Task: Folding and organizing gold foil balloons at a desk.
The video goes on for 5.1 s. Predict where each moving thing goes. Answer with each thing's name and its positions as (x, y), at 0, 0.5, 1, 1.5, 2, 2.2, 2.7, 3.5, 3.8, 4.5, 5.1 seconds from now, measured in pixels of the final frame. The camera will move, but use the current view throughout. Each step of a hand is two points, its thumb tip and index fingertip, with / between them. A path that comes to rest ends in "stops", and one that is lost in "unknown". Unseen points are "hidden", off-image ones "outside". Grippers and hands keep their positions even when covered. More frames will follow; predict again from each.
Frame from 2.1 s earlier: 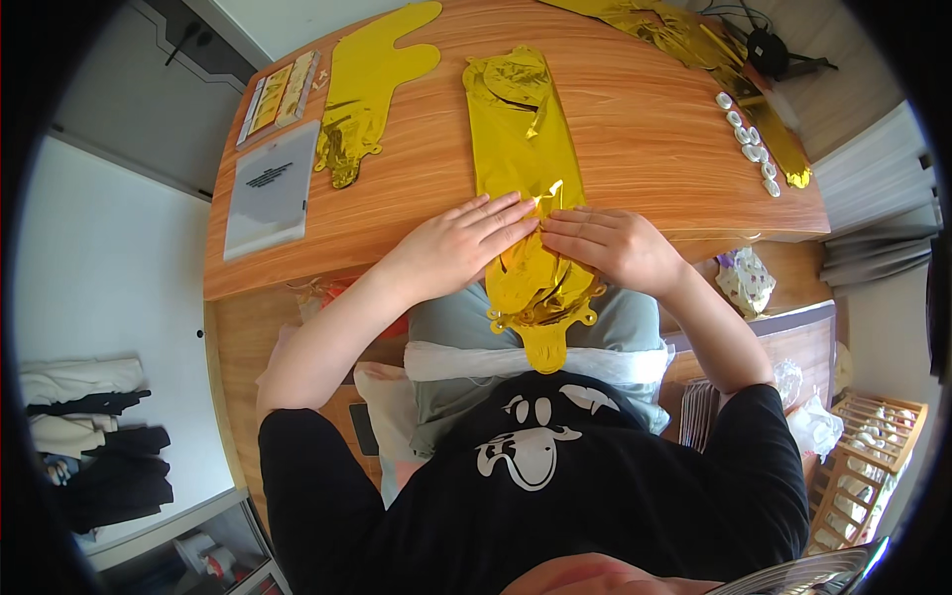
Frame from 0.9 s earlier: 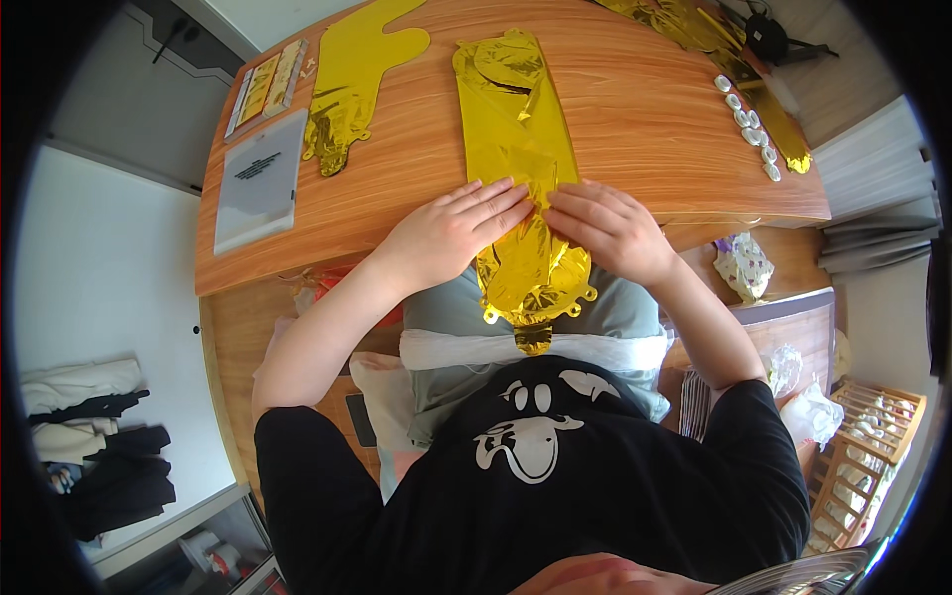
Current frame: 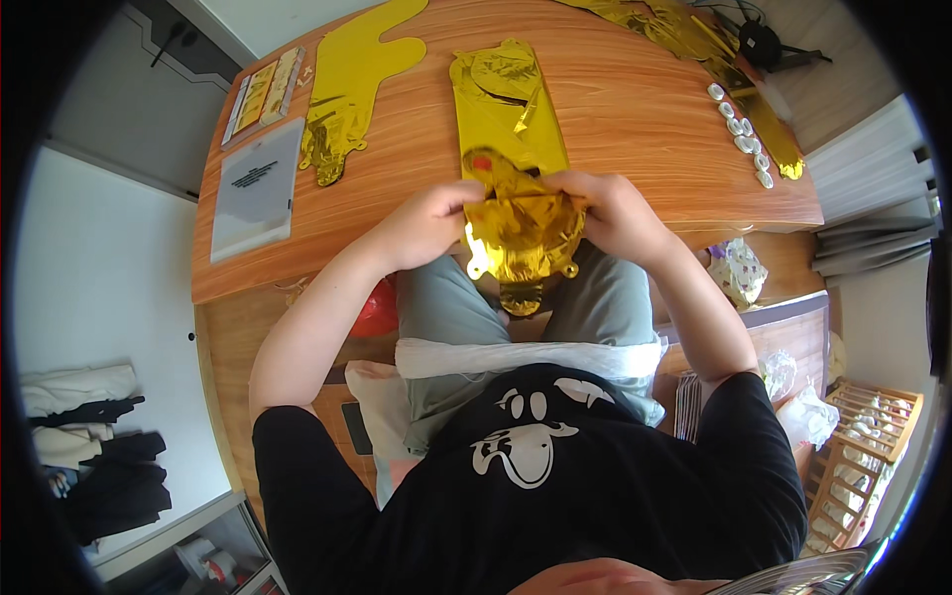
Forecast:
gold foil balloon: (515, 176) (509, 129) (514, 128) (514, 126) (511, 128) (515, 127) (512, 124) (514, 127) (514, 128) (520, 146) (515, 145)
left hand: (465, 220)/(493, 209) (476, 170)/(470, 132) (482, 198)/(461, 127) (472, 201)/(457, 138) (468, 205)/(461, 163) (471, 211)/(470, 180) (516, 256)/(511, 195) (518, 251)/(524, 203) (517, 252)/(522, 203) (489, 256)/(494, 211) (457, 254)/(454, 225)
right hand: (572, 213)/(542, 186) (530, 164)/(529, 161) (528, 165)/(530, 155) (532, 166)/(532, 158) (530, 167)/(530, 157) (531, 167)/(531, 156) (532, 165)/(532, 152) (574, 199)/(581, 156) (577, 208)/(578, 185) (580, 239)/(578, 226) (546, 202)/(535, 180)

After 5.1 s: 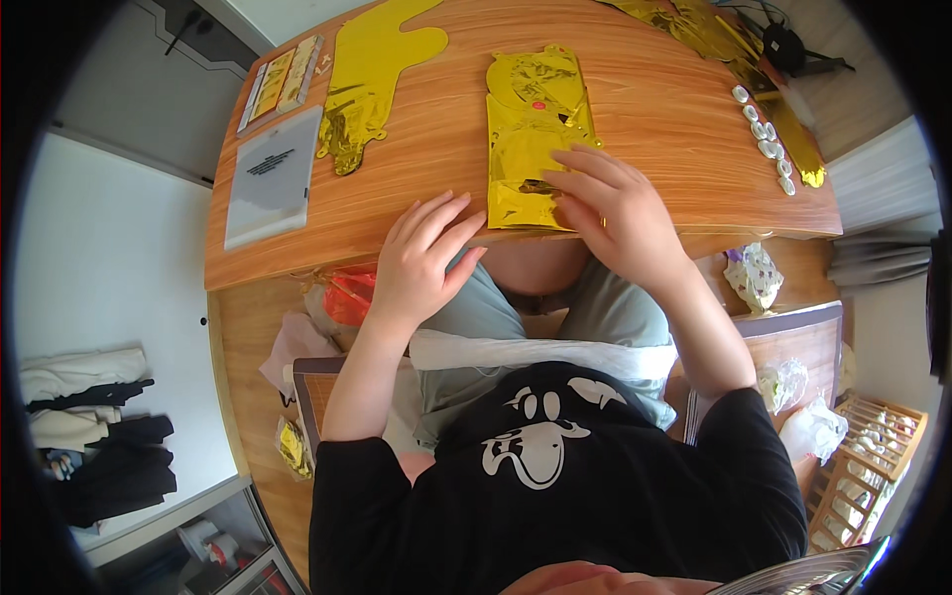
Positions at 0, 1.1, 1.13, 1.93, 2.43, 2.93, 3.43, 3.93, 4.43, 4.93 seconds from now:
left hand: (478, 247)/(476, 218) (471, 273)/(490, 224) (472, 273)/(491, 224) (484, 262)/(492, 237) (547, 221)/(551, 170) (547, 201)/(544, 147) (540, 196)/(533, 144) (537, 195)/(531, 145) (536, 194)/(526, 144) (551, 201)/(526, 144)
right hand: (571, 198)/(561, 175) (511, 198)/(485, 164) (512, 198)/(486, 163) (518, 186)/(493, 150) (619, 227)/(616, 203) (608, 224)/(603, 193) (599, 232)/(593, 198) (595, 237)/(593, 221) stops

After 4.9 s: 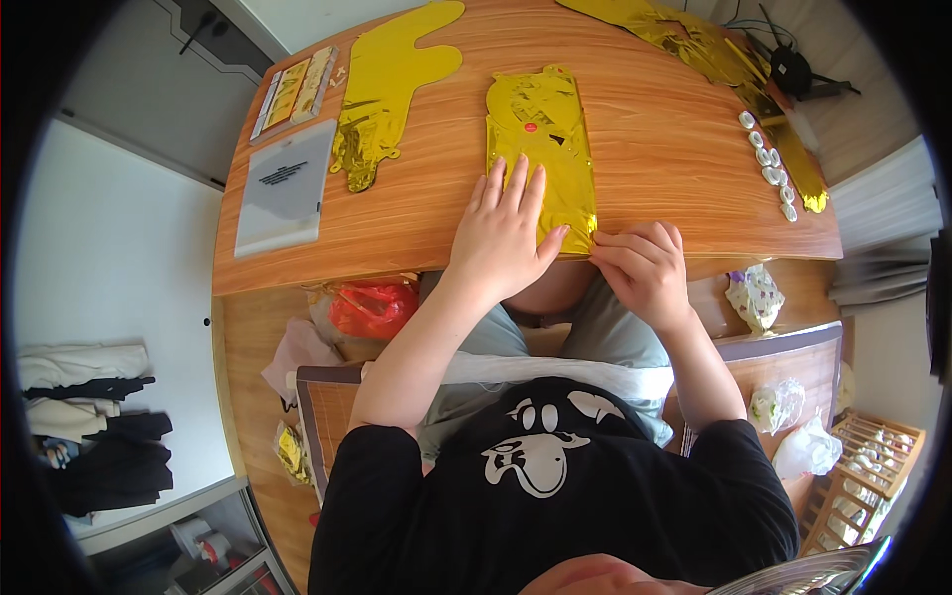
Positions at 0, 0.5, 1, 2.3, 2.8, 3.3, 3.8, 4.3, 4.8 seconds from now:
gold foil balloon: (541, 161) (541, 161) (542, 166) (551, 188) (548, 189) (548, 195) stops
right hand: (601, 262)/(602, 250) (599, 261)/(602, 252) (600, 260)/(601, 253) (610, 286)/(615, 255) (617, 243)/(596, 188) (611, 246)/(589, 197) (608, 251)/(583, 199) (612, 247)/(586, 200) (607, 229)/(585, 205)

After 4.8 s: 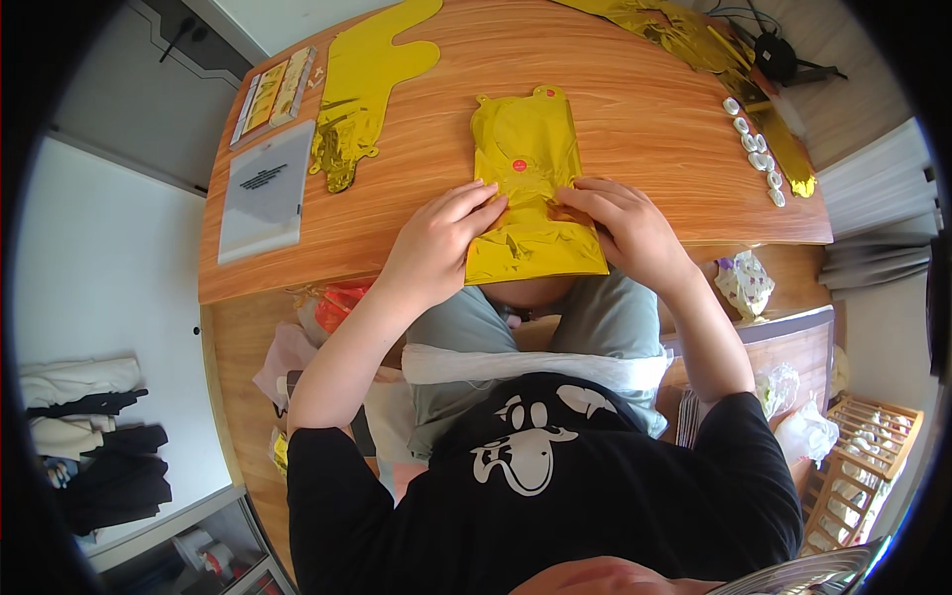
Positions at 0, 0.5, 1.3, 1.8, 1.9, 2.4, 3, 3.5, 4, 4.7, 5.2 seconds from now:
gold foil balloon: (530, 190) (530, 194) (530, 191) (530, 155) (532, 152) (527, 147) (536, 148) (542, 148) (538, 151) (539, 151) (516, 147)
left hand: (480, 240)/(503, 199) (462, 238)/(499, 201) (464, 233)/(500, 206) (477, 211)/(484, 171) (484, 202)/(477, 159) (486, 181)/(458, 117) (513, 144)/(491, 84) (555, 170)/(551, 118) (563, 191)/(550, 120) (560, 202)/(549, 119) (495, 118)/(483, 92)
right hand: (592, 220)/(569, 197) (588, 223)/(567, 204) (588, 223)/(567, 205) (580, 209)/(576, 188) (573, 199)/(579, 180) (568, 165)/(582, 131) (569, 162)/(588, 119) (585, 165)/(598, 136) (584, 182)/(598, 158) (588, 158)/(599, 125) (497, 148)/(506, 105)

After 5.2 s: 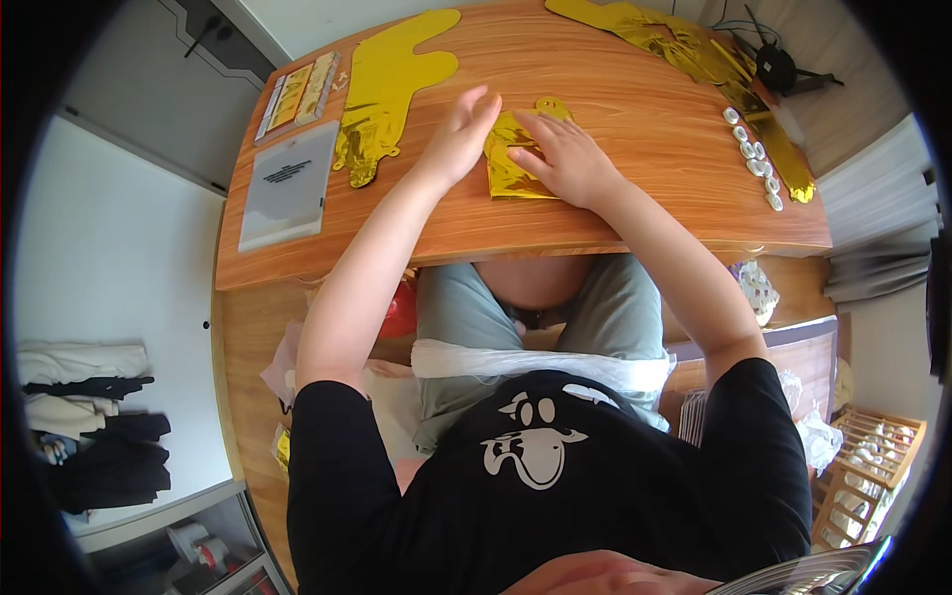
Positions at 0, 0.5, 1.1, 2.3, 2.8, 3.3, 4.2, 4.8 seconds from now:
gold foil balloon: (528, 152) (525, 153) (526, 155) (530, 154) (533, 154) (533, 157) (529, 158) (532, 209)
left hand: (509, 123)/(499, 99) (472, 220)/(480, 195) (460, 231)/(482, 201) (568, 170)/(540, 120) (572, 177)/(537, 124) (531, 180)/(517, 126) (488, 226)/(481, 117) (518, 278)/(544, 232)
right hand: (510, 152)/(519, 112) (504, 169)/(501, 130) (504, 169)/(494, 135) (560, 139)/(541, 101) (579, 174)/(570, 134) (589, 203)/(568, 134) (590, 203)/(569, 124) (610, 264)/(577, 166)

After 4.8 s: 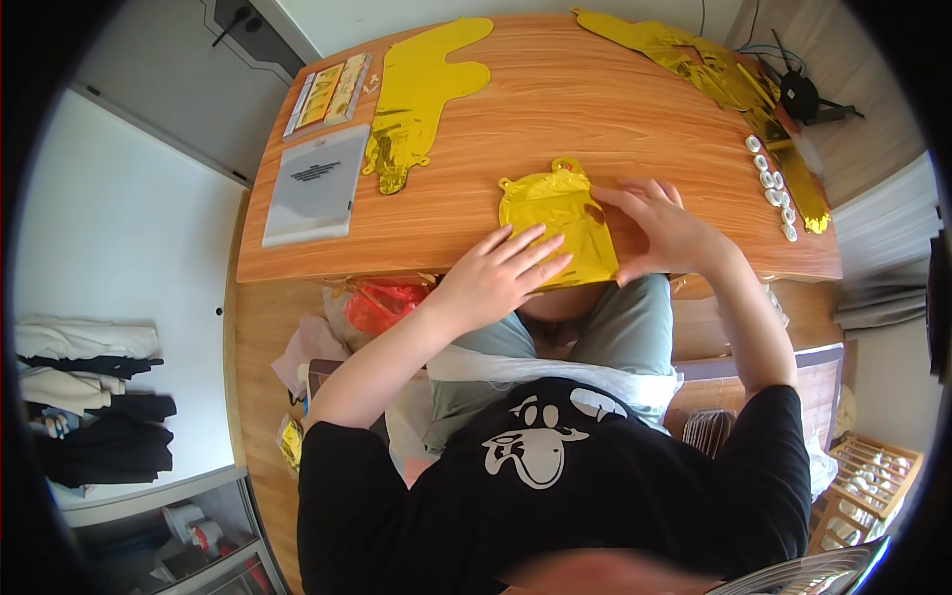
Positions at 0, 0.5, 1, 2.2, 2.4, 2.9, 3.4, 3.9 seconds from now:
gold foil balloon: (556, 228) (568, 252) (568, 233) (580, 231) stops
left hand: (538, 293)/(567, 252) (533, 276)/(552, 240) (523, 185)/(548, 173) (598, 212)/(605, 166) (600, 213)/(605, 167) unknown
right hand: (627, 285)/(602, 189) (632, 265)/(629, 240) (621, 240)/(621, 213) (630, 199)/(616, 183) (627, 198)/(618, 186) (624, 204)/(615, 195) (627, 211)/(619, 202) (628, 222)/(616, 207)

